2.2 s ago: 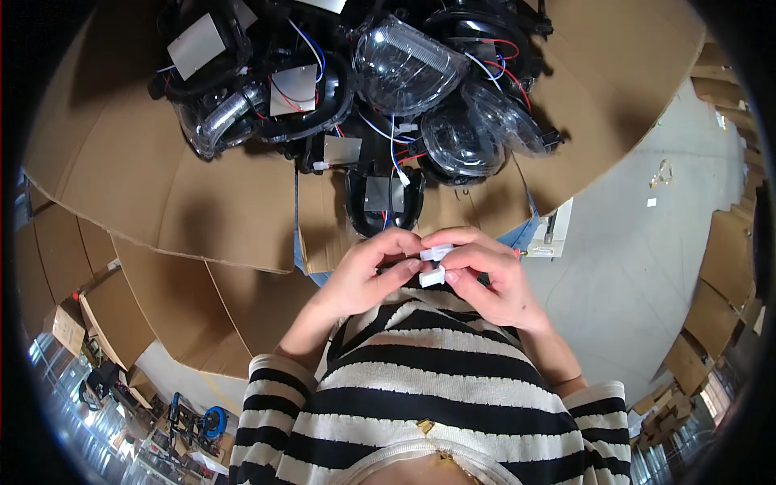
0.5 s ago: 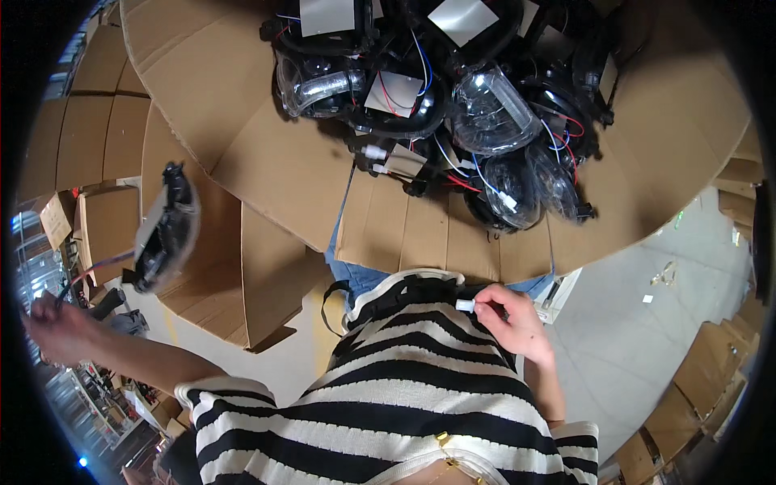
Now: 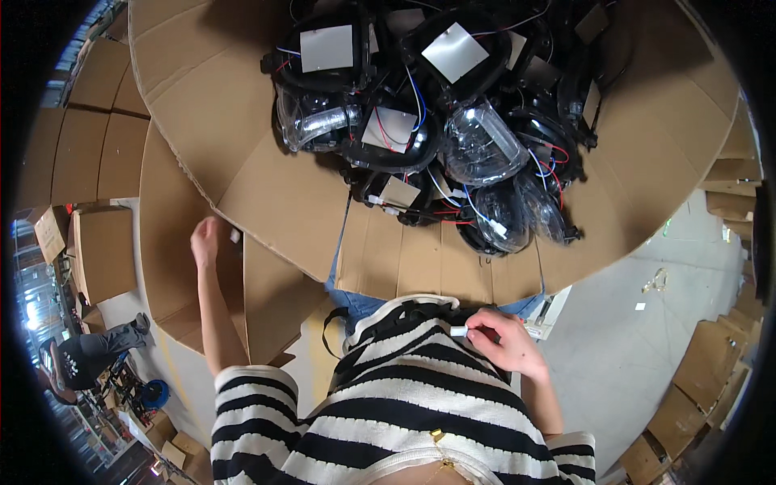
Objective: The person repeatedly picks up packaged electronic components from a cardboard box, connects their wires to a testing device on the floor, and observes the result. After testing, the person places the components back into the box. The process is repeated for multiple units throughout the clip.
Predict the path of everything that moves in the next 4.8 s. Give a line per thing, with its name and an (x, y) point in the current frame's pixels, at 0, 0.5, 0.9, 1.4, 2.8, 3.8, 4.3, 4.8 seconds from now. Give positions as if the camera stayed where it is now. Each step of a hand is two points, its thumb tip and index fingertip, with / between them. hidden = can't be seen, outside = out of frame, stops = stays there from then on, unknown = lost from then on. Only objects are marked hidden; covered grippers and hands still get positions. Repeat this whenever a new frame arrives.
black headlight with clear lens and wires: (393, 133) (393, 133) (400, 139) (447, 203) (437, 248) (444, 251) (444, 248) (176, 245)
white test plug with lead: (458, 331) (465, 312) (466, 311) (467, 323) (494, 304) (513, 306) (532, 306) (616, 277)
left hand: (206, 218)/(207, 218) (388, 118)/(390, 118) (427, 113)/(409, 107) (432, 171)/(447, 169) (460, 297)/(475, 282) (451, 298)/(460, 292) (409, 290)/(413, 273) (123, 247)/(128, 246)
right hand: (472, 334)/(472, 329) (476, 317)/(476, 312) (478, 316)/(478, 311) (480, 327)/(480, 322) (503, 310)/(503, 310) (523, 318)/(526, 318) (539, 312)/(537, 311) (618, 286)/(614, 280)

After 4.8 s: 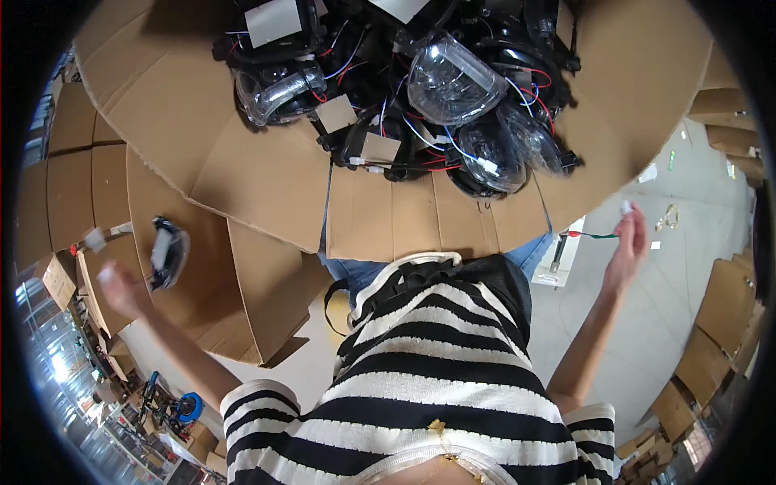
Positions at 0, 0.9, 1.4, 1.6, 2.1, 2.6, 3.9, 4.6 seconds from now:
black headlight with clear lens and wires: (380, 145) (380, 145) (380, 145) (380, 145) (380, 145) (380, 145) (400, 199) (393, 185)
white test plug with lead: (627, 207) (598, 167) (597, 167) (600, 173) (605, 187) (597, 183) (441, 298) (453, 297)
large open cardboard box of headlights: (400, 97) (411, 85) (409, 82) (404, 85) (412, 94) (406, 102) (406, 120) (406, 120)
left hand: (117, 268)/(122, 266) (229, 166)/(230, 151) (224, 165)/(230, 152) (210, 196)/(197, 188) (269, 483)/(287, 453) outside (395, 191)/(412, 181) (419, 222)/(438, 207)
right hand: (631, 217)/(626, 211) (604, 173)/(604, 170) (605, 172)/(606, 170) (605, 178)/(606, 176) (613, 194)/(610, 194) (606, 190)/(605, 190) (456, 303)/(455, 295) (467, 298)/(468, 290)

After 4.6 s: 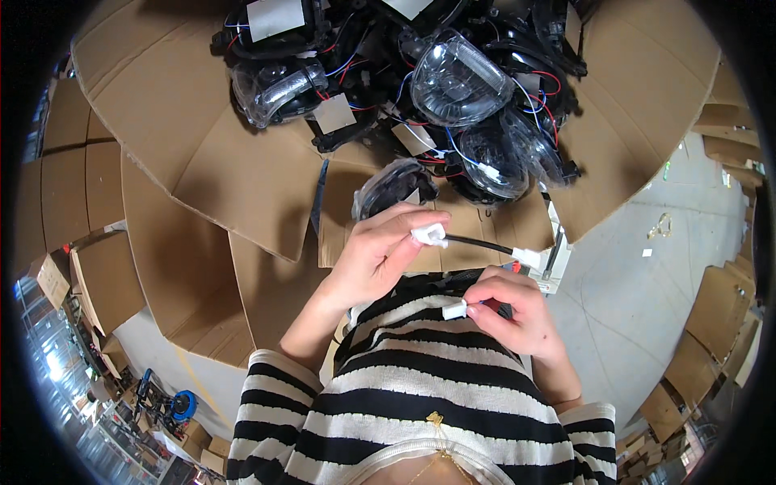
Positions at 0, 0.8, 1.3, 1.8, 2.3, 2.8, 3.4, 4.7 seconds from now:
black headlight with clear lens and wires: (394, 194) (424, 214) (424, 217) (421, 211) (419, 211) (423, 203) stops
white test plug with lead: (455, 310) (479, 294) (476, 302) (466, 303) (528, 295) (517, 313) (499, 316) (487, 302)
left hand: (421, 234)/(442, 218) (438, 311)/(432, 312) (432, 301)/(423, 309) (433, 299)/(422, 304) (416, 278)/(429, 272) (415, 284)/(426, 272) (417, 278)/(410, 285) (427, 272)/(425, 282)
right hand: (469, 311)/(470, 304) (498, 298)/(504, 293) (494, 301)/(497, 296) (487, 309)/(492, 304) (535, 301)/(537, 301) (531, 318)/(529, 314) (512, 320)/(519, 314) (509, 311)/(523, 307)

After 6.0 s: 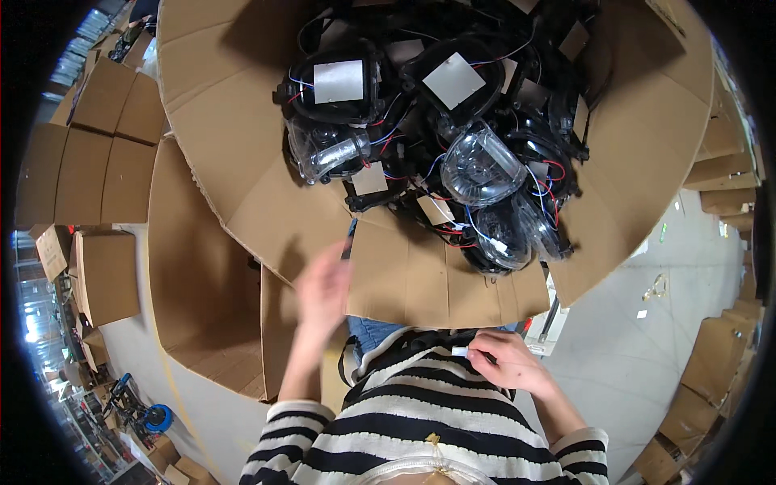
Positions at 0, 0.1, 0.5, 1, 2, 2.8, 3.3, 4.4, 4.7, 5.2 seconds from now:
black headlight with clear lens and wires: (372, 182) (372, 182) (372, 182) (362, 186) (437, 255) (458, 270) (468, 259) (453, 270) (458, 271) (195, 291)
white test plug with lead: (460, 352) (459, 348) (457, 348) (455, 340) (481, 336) (480, 317) (492, 297) (486, 339) (488, 312) (494, 361)
left hand: (330, 264)/(326, 245) (386, 229)/(384, 207) (388, 183)/(385, 178) (394, 184)/(390, 187) (447, 287)/(461, 278) (458, 320)/(482, 300) (467, 311)/(487, 266) (445, 344)/(458, 330) (453, 321)/(434, 319) (77, 326)/(71, 307)
right hand: (474, 356)/(475, 354) (474, 352)/(475, 351) (472, 352)/(473, 351) (467, 345)/(469, 344) (495, 343)/(494, 342) (493, 325)/(495, 324) (506, 305)/(504, 310) (502, 344)/(507, 341) (505, 315)/(506, 312) (508, 364)/(510, 364)

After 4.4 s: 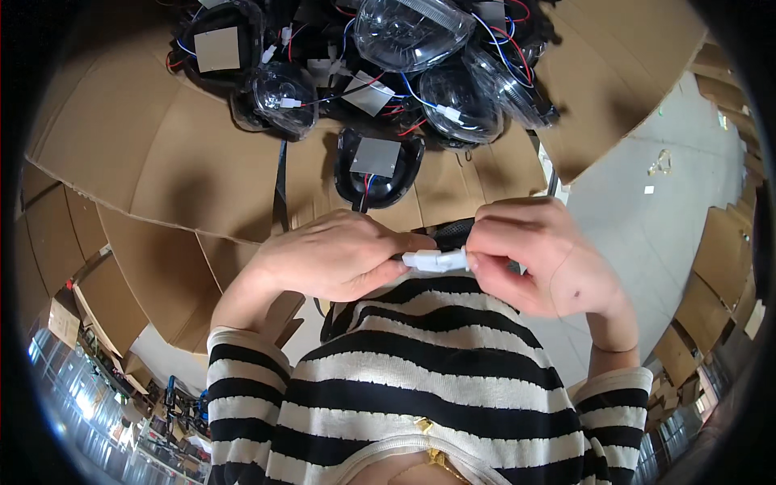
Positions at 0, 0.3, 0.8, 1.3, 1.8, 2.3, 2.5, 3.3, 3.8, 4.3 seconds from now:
black headlight with clear lens and wires: (377, 165) (375, 161) (157, 276) hidden hidden hidden hidden hidden hidden hidden
black headlight with clear lens and wires: (219, 50) (219, 50) (219, 50) (219, 50) (230, 48) (323, 112) (389, 178) (373, 157) (373, 161) (357, 192)
white test plug with lead: (452, 259) (450, 216) (475, 284) (451, 268) (426, 273) (426, 266) (429, 266) (456, 241) (434, 254) (424, 283)
left hand: (403, 266)/(423, 241) (405, 236)/(384, 233) (78, 377)/(69, 363) (156, 225)/(164, 218) (192, 38)/(198, 43) (304, 111)/(325, 108) (368, 142)/(383, 126) (399, 220)/(427, 168) (388, 251)/(408, 213) (346, 285)/(353, 275)
right hand: (478, 265)/(485, 260) (477, 220)/(478, 214) (495, 287)/(499, 287) (467, 273)/(471, 272) (446, 274)/(447, 273) (443, 268)/(448, 268) (448, 267)/(454, 270) (477, 250)/(480, 250) (449, 265)/(454, 264) (444, 283)/(447, 283)

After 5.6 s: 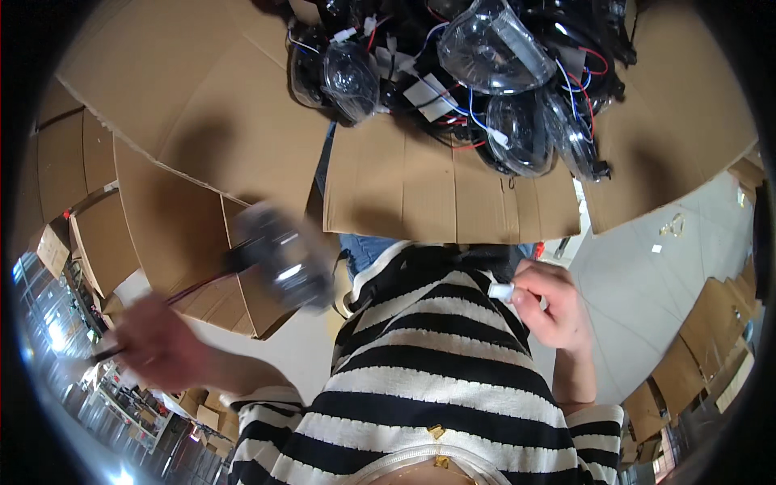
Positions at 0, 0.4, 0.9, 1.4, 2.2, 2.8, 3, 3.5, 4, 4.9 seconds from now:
black headlight with clear lens and wires: (283, 257) (198, 216) hidden hidden hidden hidden hidden hidden hidden hidden
black headlight with clear lens and wires: (352, 81) (352, 81) (345, 76) (384, 80) (400, 152) (417, 163) (433, 174) (424, 159) (430, 173) (428, 172)
black headlight with clear lens and wires: (307, 70) (307, 70) (299, 67) (331, 89) stops
white test plug with lead: (501, 291) (471, 298) (464, 289) (464, 285) (460, 292) (493, 295) (489, 270) (496, 237) (542, 293) (525, 259)
left hand: (122, 351)/(136, 352) (189, 210)/(192, 205) (355, 94)/(325, 71) (397, 122)/(383, 104) (392, 133)/(363, 62) (448, 234)/(483, 191) (444, 233)/(489, 192) (443, 212)/(474, 177) (439, 217)/(452, 214) (433, 222)/(433, 234)
right hand: (514, 294)/(516, 297) (488, 303)/(490, 303) (481, 295)/(485, 296) (481, 290)/(483, 290) (478, 299)/(481, 297) (502, 300)/(506, 302) (500, 281)/(500, 285) (516, 250)/(515, 254) (550, 299)/(552, 299) (547, 271)/(549, 270)

